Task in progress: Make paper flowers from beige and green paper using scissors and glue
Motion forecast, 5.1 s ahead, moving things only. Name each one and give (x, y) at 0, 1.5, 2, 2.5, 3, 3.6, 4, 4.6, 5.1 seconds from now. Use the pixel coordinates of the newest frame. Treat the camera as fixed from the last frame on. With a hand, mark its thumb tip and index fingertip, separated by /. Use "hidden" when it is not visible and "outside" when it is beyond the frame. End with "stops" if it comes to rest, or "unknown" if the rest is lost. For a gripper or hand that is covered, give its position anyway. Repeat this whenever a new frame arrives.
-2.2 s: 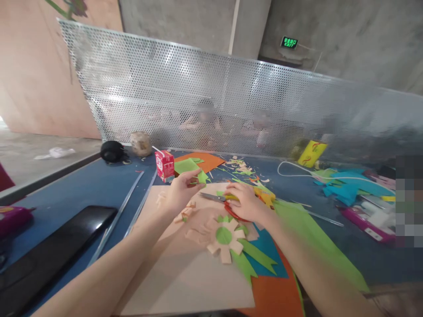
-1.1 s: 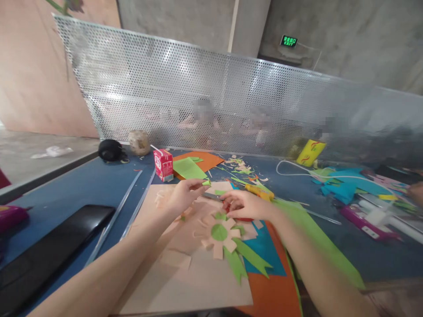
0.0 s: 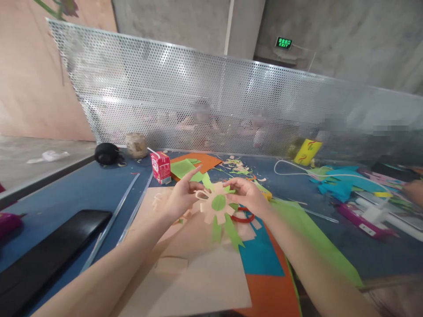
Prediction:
small green paper strip: (206, 180) (211, 178) (212, 180) (214, 180) (214, 181) (215, 183) (217, 182) (220, 184) (221, 187)
left hand: (207, 195)/(201, 168) (215, 191)/(205, 169) (215, 194)/(207, 170) (217, 196)/(208, 170) (217, 196)/(207, 175) (220, 199)/(211, 177) (219, 198)/(211, 175) (221, 200)/(212, 169) (219, 199)/(221, 184)
right hand: (226, 197)/(224, 187) (226, 192)/(224, 188) (225, 192)/(225, 196) (227, 193)/(223, 192) (225, 194)/(222, 195) (224, 194)/(220, 190) (226, 192)/(224, 188) (227, 192)/(225, 184) (228, 192)/(226, 178)

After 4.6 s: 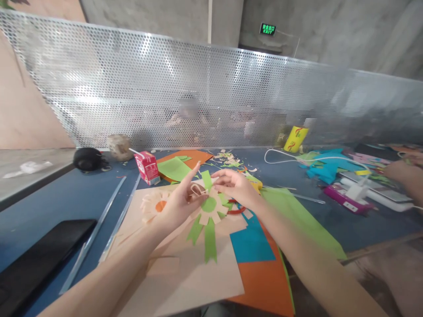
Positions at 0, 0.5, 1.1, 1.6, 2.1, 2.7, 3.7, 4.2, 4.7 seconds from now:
beige paper flower with green center and ribbons: (209, 205) (210, 205) (210, 205) (211, 206) (210, 206) (205, 197) (200, 191) stops
small green paper strip: (207, 180) (208, 182) (209, 187) (209, 188) (210, 187) (200, 180) (190, 176) stops
left hand: (208, 195)/(197, 165) (207, 195)/(208, 180) (207, 197)/(206, 199) (211, 196)/(209, 202) (212, 196)/(211, 194) (203, 187)/(201, 189) (193, 181)/(190, 185) stops
right hand: (215, 187)/(213, 179) (215, 187)/(213, 173) (215, 184)/(211, 183) (214, 185)/(211, 184) (214, 184)/(212, 184) (221, 170)/(210, 182) (213, 191)/(211, 180) (215, 186)/(215, 180) (213, 192)/(210, 186)

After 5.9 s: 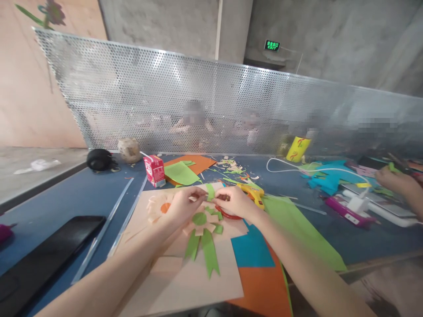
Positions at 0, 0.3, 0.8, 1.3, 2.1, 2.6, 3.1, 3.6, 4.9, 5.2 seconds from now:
small green paper strip: (210, 191) (210, 192) (197, 188) (196, 189) (185, 178) (190, 181) stops
yellow hot glue gun: (252, 194) (252, 194) (250, 194) (250, 194) (231, 169) (221, 177) stops
left hand: (205, 197)/(206, 194) (209, 201)/(209, 204) (196, 188)/(196, 195) (194, 187)/(195, 193) (187, 180)/(185, 185) (191, 183)/(188, 188) stops
right hand: (215, 200)/(217, 205) (214, 204)/(214, 208) (245, 191)/(256, 194) (241, 191)/(254, 197) (234, 176)/(243, 175) (224, 185)/(235, 179) stops

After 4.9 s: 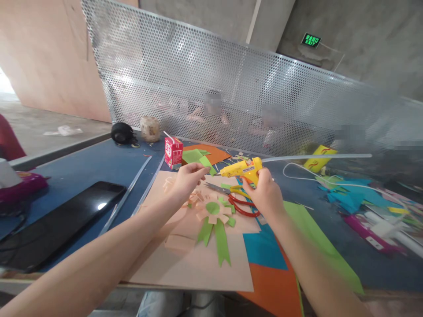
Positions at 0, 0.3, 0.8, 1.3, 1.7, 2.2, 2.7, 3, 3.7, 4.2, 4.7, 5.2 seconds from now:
beige paper flower with green center and ribbons: (213, 210) (213, 210) (213, 210) (213, 210) (213, 210) (213, 210) (213, 210) (213, 210) (213, 210) (212, 209) (214, 213) (225, 203)
yellow hot glue gun: (244, 168) (245, 168) (248, 167) (254, 167) (250, 168) (249, 167) (248, 167) (262, 175) (261, 180) (273, 189) stops
right hand: (245, 179)/(254, 177) (246, 178)/(256, 177) (249, 176)/(258, 176) (248, 177)/(262, 175) (246, 178)/(256, 176) (247, 178)/(255, 178) (246, 179)/(254, 177) (260, 179)/(270, 180) (253, 180)/(260, 179) (224, 198)/(219, 198) (217, 202)/(215, 199) (228, 190)/(230, 187)

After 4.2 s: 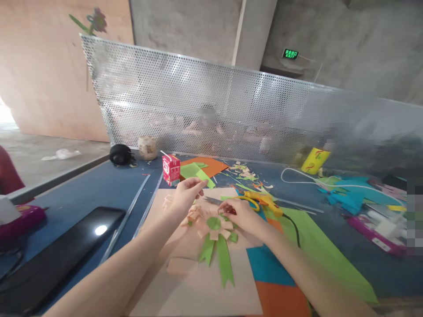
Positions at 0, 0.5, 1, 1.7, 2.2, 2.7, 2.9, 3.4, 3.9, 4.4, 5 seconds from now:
beige paper flower with green center and ribbons: (214, 225) (216, 229) (225, 218) (228, 213) (226, 222) (229, 215) (231, 213) (227, 205) (231, 209) stops
small green paper strip: (206, 179) (208, 179) (212, 184) (217, 191) (212, 184) (222, 196) (228, 204) (224, 196) (210, 182) (218, 188) (219, 188)
left hand: (210, 181)/(204, 187) (212, 184)/(205, 189) (215, 186)/(211, 191) (218, 191)/(215, 196) (213, 185)/(209, 188) (223, 201)/(220, 202) (230, 210)/(226, 212) (225, 199)/(221, 201) (211, 183)/(207, 187) (221, 192)/(217, 199) (222, 194)/(220, 197)
right hand: (225, 212)/(220, 212) (218, 217)/(216, 214) (228, 204)/(229, 201) (234, 197)/(231, 200) (235, 225)/(227, 200) (234, 206)/(232, 194) (233, 200)/(234, 190) (235, 200)/(233, 194) (235, 201)/(237, 196) (237, 203)/(240, 197) (237, 202)/(241, 198)

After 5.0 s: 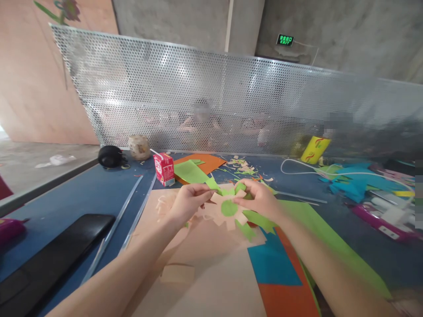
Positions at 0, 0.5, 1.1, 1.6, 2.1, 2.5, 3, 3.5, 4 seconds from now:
left hand: (217, 192)/(215, 195) (218, 189)/(213, 195) (218, 187)/(211, 190) (215, 189)/(208, 191) stops

